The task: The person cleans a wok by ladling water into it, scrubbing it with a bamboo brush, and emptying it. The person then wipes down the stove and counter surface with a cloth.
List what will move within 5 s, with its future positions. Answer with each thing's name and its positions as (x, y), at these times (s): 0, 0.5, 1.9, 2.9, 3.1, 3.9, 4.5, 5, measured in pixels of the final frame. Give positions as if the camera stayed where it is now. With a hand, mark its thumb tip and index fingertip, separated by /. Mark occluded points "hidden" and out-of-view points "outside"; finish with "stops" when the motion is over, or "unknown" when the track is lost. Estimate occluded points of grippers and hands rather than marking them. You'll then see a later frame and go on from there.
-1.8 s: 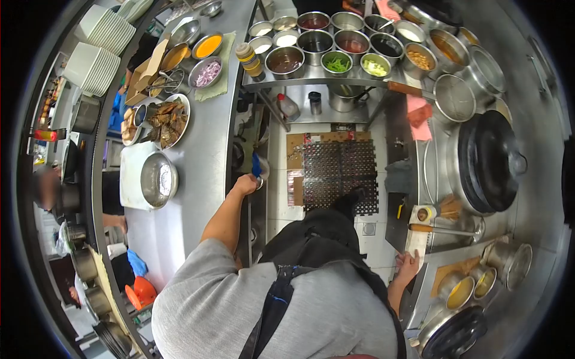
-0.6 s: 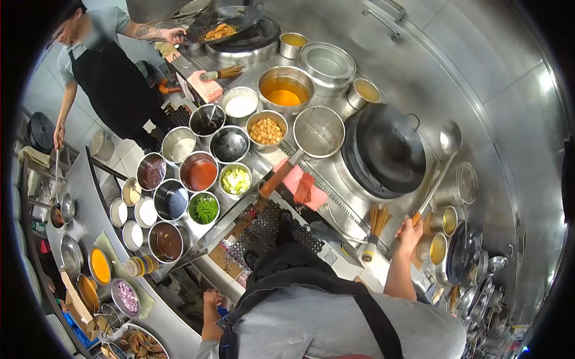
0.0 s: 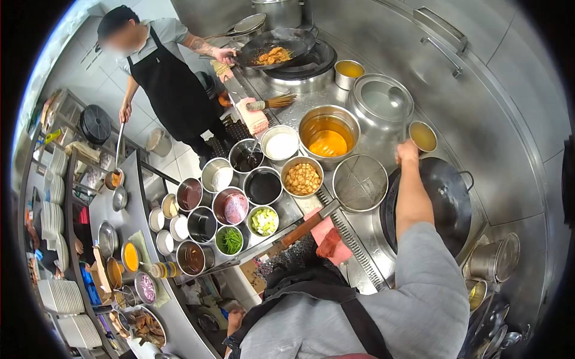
long steel ladle with wooden handle: (404, 126) (424, 130) (399, 128) (441, 256) (431, 256) (444, 292) (406, 309) (406, 309)
left hand: (241, 308)/(244, 308) (238, 299)/(238, 297) (237, 302)/(237, 301) (235, 280)/(237, 279) (228, 287)/(231, 286) (234, 282)/(237, 281) (237, 289)/(240, 288) (238, 284)/(242, 282)
right hand: (400, 148)/(402, 148) (426, 143)/(425, 145) (396, 143)/(395, 144) (420, 290)/(424, 284) (403, 299)/(416, 288) (401, 322)/(417, 316) (351, 329)/(357, 324) (352, 308)/(354, 310)

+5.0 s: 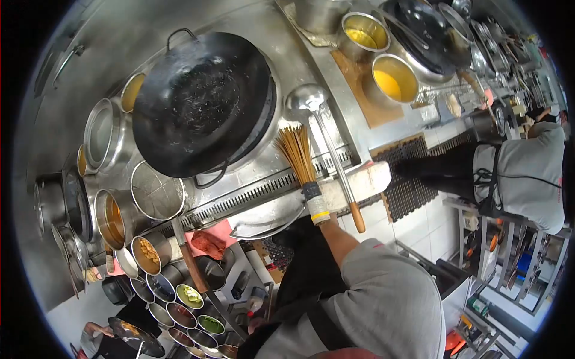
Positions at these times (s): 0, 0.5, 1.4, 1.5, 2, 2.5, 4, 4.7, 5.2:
bamboo wok brush: (304, 172) (304, 172) (301, 167) (299, 167) (232, 118) (225, 106) (185, 130) (230, 65) (215, 57)
small red cloth: (208, 244) (208, 244) (208, 244) (207, 242) (209, 233) (208, 237) (214, 251) (204, 273) (210, 285)
left hand: (262, 320)/(261, 316) (259, 321)/(256, 314) (211, 265)/(200, 261) (206, 255)/(194, 254) (211, 243)/(198, 245) (209, 242)/(192, 239) (207, 253)/(204, 245) (201, 272)/(197, 267) (204, 283)/(200, 277)
right hand: (317, 211)/(323, 207) (318, 203)/(322, 199) (308, 216)/(315, 190) (316, 212)/(319, 189) (250, 128)/(236, 103) (218, 91)/(206, 82) (197, 137)/(190, 119) (238, 54)/(224, 47) (222, 62)/(210, 51)

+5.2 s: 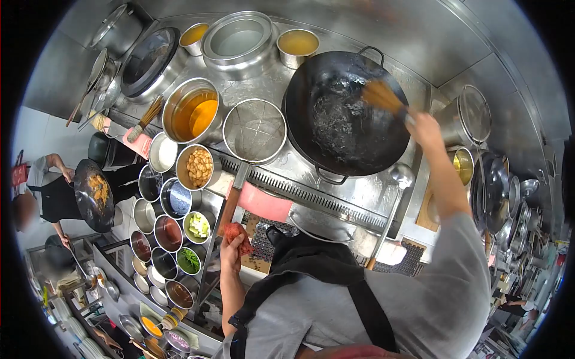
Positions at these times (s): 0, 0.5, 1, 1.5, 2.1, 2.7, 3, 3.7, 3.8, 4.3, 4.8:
black wok with two loop handles: (349, 113) (349, 113) (349, 113) (349, 113) (354, 114) (324, 120) (326, 114) (349, 119) (340, 117) (341, 108) (349, 109)
bamboo wok brush: (388, 101) (388, 158) (403, 161) (410, 156) (388, 167) (346, 210) (332, 200) (341, 182) (383, 181) (374, 211) (376, 213)
small red cloth: (237, 237) (305, 180) (291, 189) (316, 174) (326, 175) (265, 164) (264, 155) (281, 174) (277, 166) (302, 167) (308, 170)
left hand: (244, 236)/(240, 227) (305, 169)/(307, 170) (299, 185)/(298, 182) (322, 160)/(323, 168) (333, 174)/(335, 178) (272, 168)/(274, 166) (272, 165)/(272, 157) (286, 190)/(281, 166) (282, 179)/(277, 159) (309, 170)/(310, 164) (312, 159)/(315, 170)
right hand: (405, 125)/(404, 109) (421, 179)/(421, 164) (436, 194)/(439, 179) (437, 194)/(438, 180) (409, 219)/(416, 204) (373, 271)/(381, 255) (358, 259)/(366, 243) (375, 230)/(381, 214) (396, 230)/(405, 217) (373, 246)/(381, 240) (374, 262)/(384, 255)

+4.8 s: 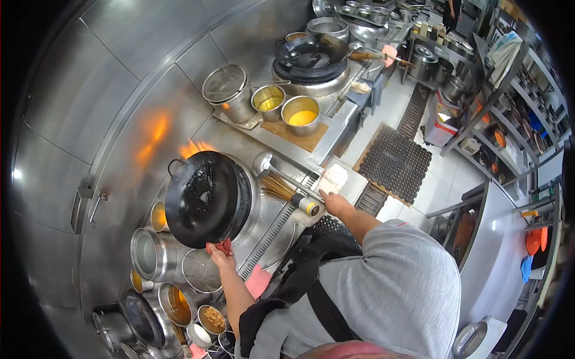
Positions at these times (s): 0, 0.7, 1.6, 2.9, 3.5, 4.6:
long steel ladle with wooden handle: (295, 182) (205, 177) (144, 255) (139, 231) (143, 241) (251, 151)
small red cloth: (219, 248) (242, 287) (247, 289) stops
left hand: (210, 244)/(218, 244) (245, 287)/(233, 292) (287, 326)/(285, 328) (364, 322)/(366, 321) (356, 327)/(357, 329) (342, 337)/(341, 335)
right hand: (326, 204)/(323, 193) (242, 213)/(242, 209) (141, 258)/(143, 257) (153, 238)/(152, 236) (140, 244)/(143, 245) (261, 160)/(263, 153)

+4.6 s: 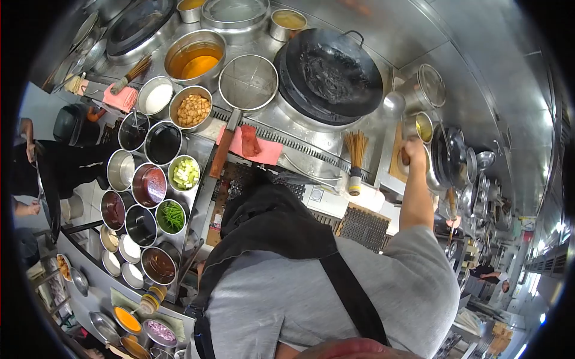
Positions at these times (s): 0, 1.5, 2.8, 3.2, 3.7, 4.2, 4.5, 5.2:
long steel ladle with wooden handle: (401, 127) (350, 115) (364, 39) (259, 11) (295, 13) (400, 82) (395, 152) (372, 167)
left hand: (207, 257)/(209, 255) (215, 257)/(216, 256) (214, 249)/(216, 248) (231, 262)/(233, 260) (212, 262)/(212, 259) (226, 226)/(227, 225) (244, 172)/(241, 168) (256, 144)/(243, 135)
right hand: (403, 142)/(405, 142) (366, 141)/(365, 132) (365, 78)/(372, 60) (262, 22)/(262, 23) (311, 21)/(309, 23) (401, 110)/(402, 101) (393, 179)/(399, 164) (369, 185)/(372, 175)

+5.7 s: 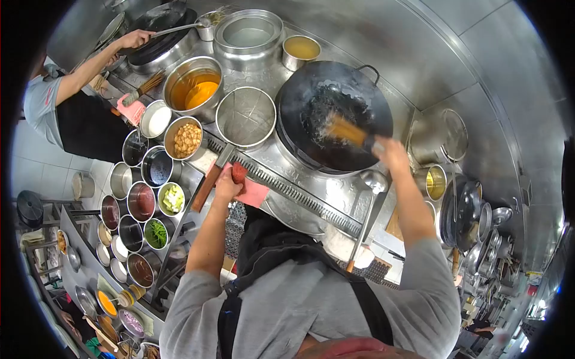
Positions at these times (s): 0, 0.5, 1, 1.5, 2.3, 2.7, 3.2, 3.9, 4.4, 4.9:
long steel ladle with wooden handle: (366, 222) (366, 222) (366, 222) (366, 222) (366, 222) (366, 222) (366, 222) (366, 222) (366, 222) (378, 226)
black wok with two loop handles: (336, 115) (336, 115) (336, 115) (336, 115) (339, 114) (326, 128) (325, 113) (320, 123) (335, 118) (337, 113)
bamboo wok brush: (356, 136) (335, 127) (360, 137) (326, 145) (390, 166) (371, 199) (337, 192) (406, 187) (356, 219) (356, 219)
small red cloth: (239, 174) (238, 175) (238, 173) (235, 178) (302, 157) (276, 154) (269, 137) (263, 158) (290, 149) (292, 156)
left hand: (241, 185)/(232, 167) (240, 183)/(232, 166) (242, 184)/(233, 166) (241, 178)/(240, 168) (309, 155)/(310, 157) (282, 159)/(282, 153) (267, 144)/(264, 128) (266, 165)/(261, 151) (295, 152)/(296, 150) (291, 146)/(290, 147)
right hand: (376, 148)/(379, 136) (357, 132)/(357, 119) (382, 147)/(382, 134) (362, 162)/(361, 146) (407, 198)/(413, 187) (389, 238)/(396, 223) (355, 228)/(359, 211) (405, 216)/(409, 208) (354, 246)/(362, 238) (365, 265)/(368, 259)

